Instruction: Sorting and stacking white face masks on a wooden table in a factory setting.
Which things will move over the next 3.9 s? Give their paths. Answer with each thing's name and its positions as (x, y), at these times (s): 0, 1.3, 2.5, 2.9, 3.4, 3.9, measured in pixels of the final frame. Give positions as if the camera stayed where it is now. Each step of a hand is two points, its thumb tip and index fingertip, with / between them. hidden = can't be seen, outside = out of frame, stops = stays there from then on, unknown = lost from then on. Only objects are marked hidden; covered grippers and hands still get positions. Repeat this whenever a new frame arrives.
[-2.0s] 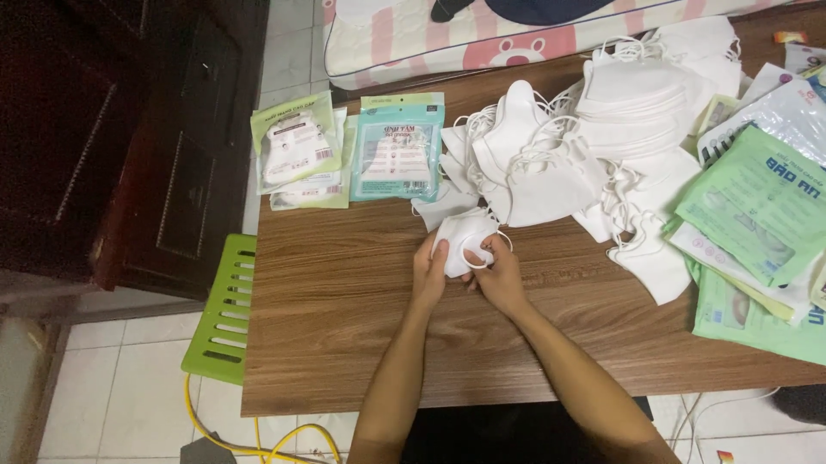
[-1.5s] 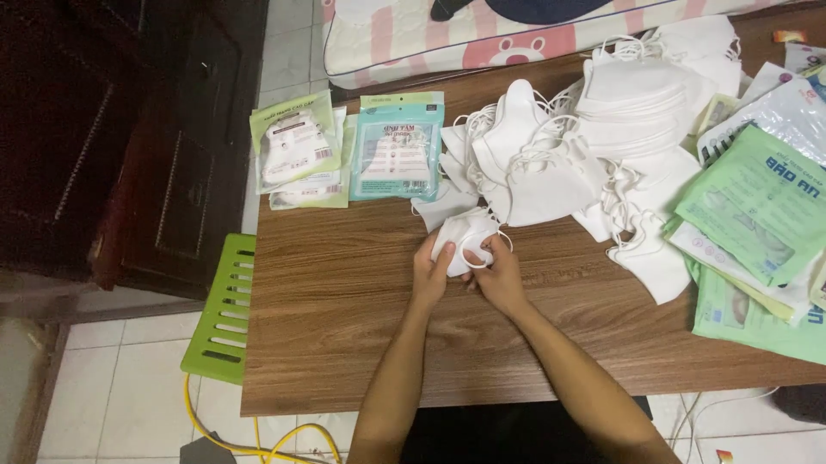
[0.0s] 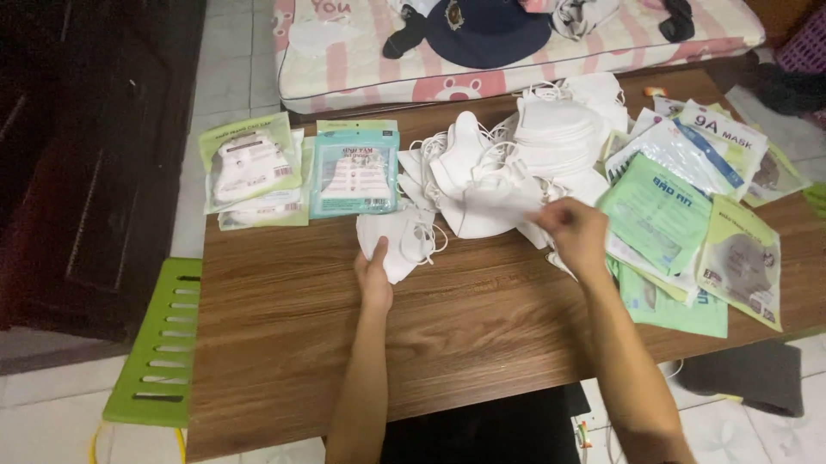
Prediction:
white face mask: (501, 205) (406, 249) hidden hidden hidden hidden
white face mask: hidden (491, 207) (481, 220) (491, 223) (489, 233) (487, 232)
left hand: (386, 230)/(381, 228) (403, 241)/(395, 236) stops
right hand: (529, 217)/(541, 214) (399, 284)/(406, 279) (503, 224)/(510, 219) (529, 230)/(529, 228) (506, 252)/(520, 231) (498, 250)/(519, 230)

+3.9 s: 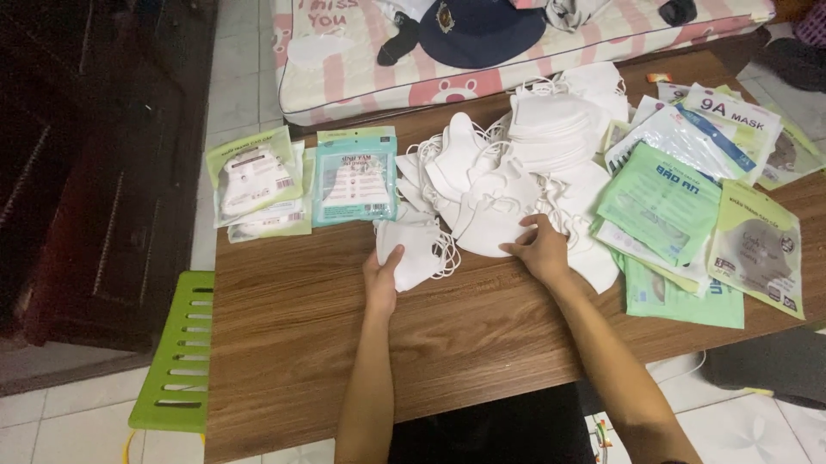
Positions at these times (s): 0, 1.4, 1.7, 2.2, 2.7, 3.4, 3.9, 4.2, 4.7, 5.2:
stack of white face masks: (409, 251) (410, 251) (407, 251) (406, 254) (413, 255) (409, 252) (408, 248) (413, 249) (414, 251) (437, 301)
white face mask: (489, 231) (522, 294) (466, 272) (413, 263) hidden hidden hidden hidden hidden hidden
white face mask: hidden (504, 248) (504, 248) (504, 248) (500, 251) (412, 256) (409, 250) (414, 250) (415, 252) hidden
left hand: (404, 241)/(399, 235) (403, 242)/(399, 237) (402, 242)/(399, 235) (400, 240)/(400, 235) (404, 243)/(401, 237) (396, 252)/(397, 242) (395, 243)/(391, 231) (390, 237)/(394, 230) (408, 247)/(406, 250) (456, 311)/(456, 302)
right hand: (502, 248)/(522, 227) (527, 275)/(530, 261) (482, 258)/(488, 251) (418, 243)/(431, 239) (511, 262)/(531, 228) (418, 258)/(422, 245) (416, 260)/(422, 275) (417, 262)/(426, 280) (411, 274)/(430, 268) (448, 315)/(433, 260)

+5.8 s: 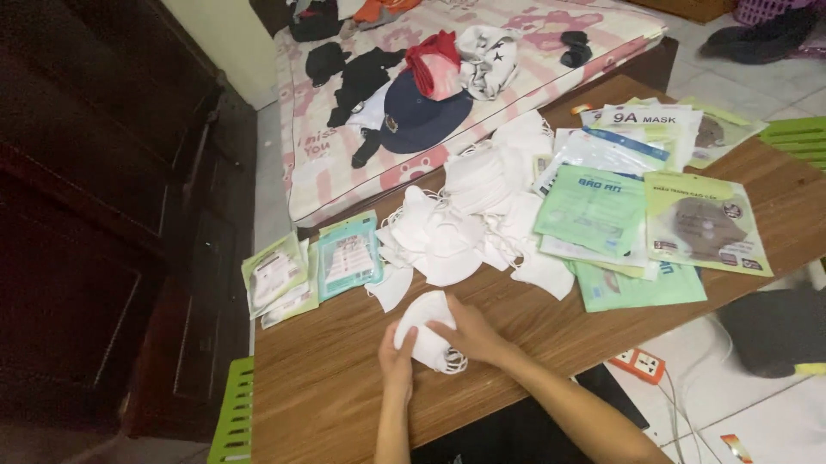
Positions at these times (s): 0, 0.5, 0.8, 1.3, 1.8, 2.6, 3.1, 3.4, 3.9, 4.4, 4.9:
stack of white face masks: (429, 330) (395, 299) stops
left hand: (414, 329)/(412, 322) (366, 272)/(373, 280) (376, 272)/(386, 270) (381, 262)/(384, 271) (376, 262)/(382, 274) (381, 266)/(386, 277) (377, 255)/(382, 270) stops
right hand: (428, 322)/(434, 308) (392, 313)/(399, 304) (379, 303)/(373, 290) (393, 276)/(390, 281) (394, 282)/(390, 289) (398, 282)/(398, 281) (396, 289)/(400, 291) (394, 285)/(399, 290) (395, 280)/(397, 283) (400, 282)/(393, 284) (397, 288)/(399, 295)

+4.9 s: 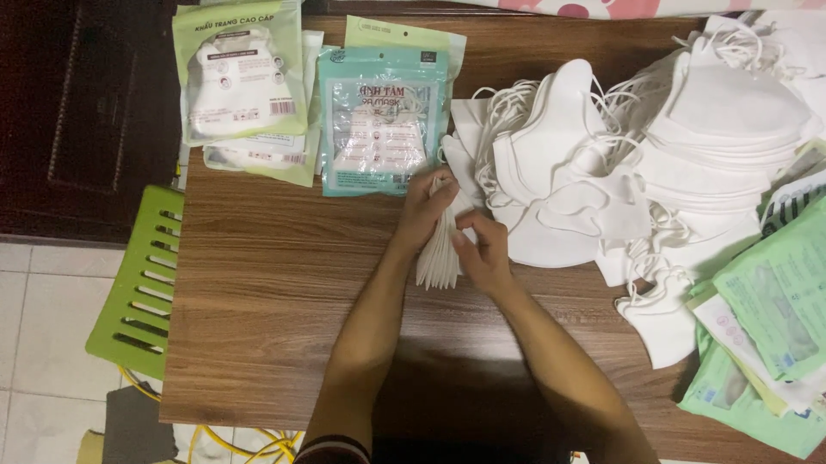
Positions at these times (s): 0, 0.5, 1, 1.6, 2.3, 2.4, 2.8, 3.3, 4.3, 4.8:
left hand: (459, 172)/(455, 191) (457, 171)/(451, 192) (459, 170)/(453, 193) (458, 174)/(452, 194) (452, 196)/(450, 203) (452, 197)/(448, 205) (449, 199)/(442, 213) (453, 198)/(447, 210) (460, 174)/(458, 191) (457, 172)/(454, 190)
right hand: (457, 228)/(453, 234) (461, 234)/(475, 240) (460, 230)/(452, 237) (455, 234)/(468, 237) (434, 255)/(466, 245) (431, 255)/(466, 244) (430, 259)/(469, 244) (442, 248)/(470, 244) (449, 240)/(456, 236) (453, 238)/(457, 235)

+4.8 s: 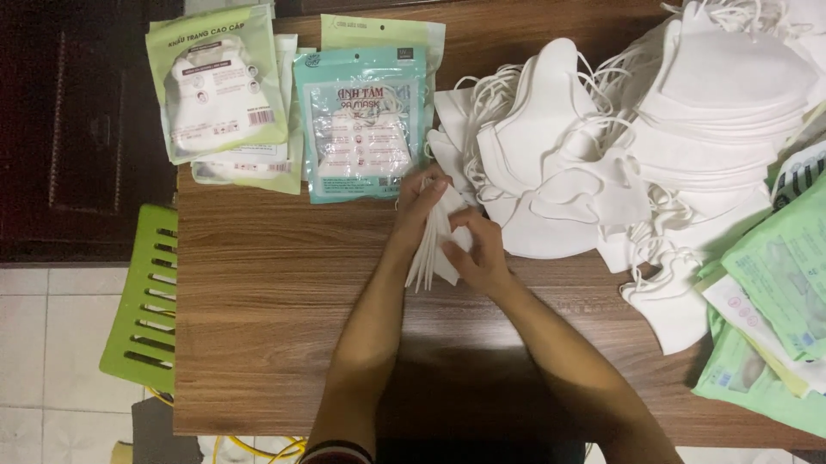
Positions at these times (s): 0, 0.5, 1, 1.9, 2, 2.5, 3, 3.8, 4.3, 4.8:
right hand: (443, 235)/(446, 232) (454, 234)/(451, 230) (430, 243)/(442, 245) (455, 240)/(462, 245) (455, 238)/(457, 238) (429, 244)/(439, 250) (435, 245)/(444, 250) (449, 239)/(434, 241) (436, 247)/(452, 241) (444, 239)/(461, 236)

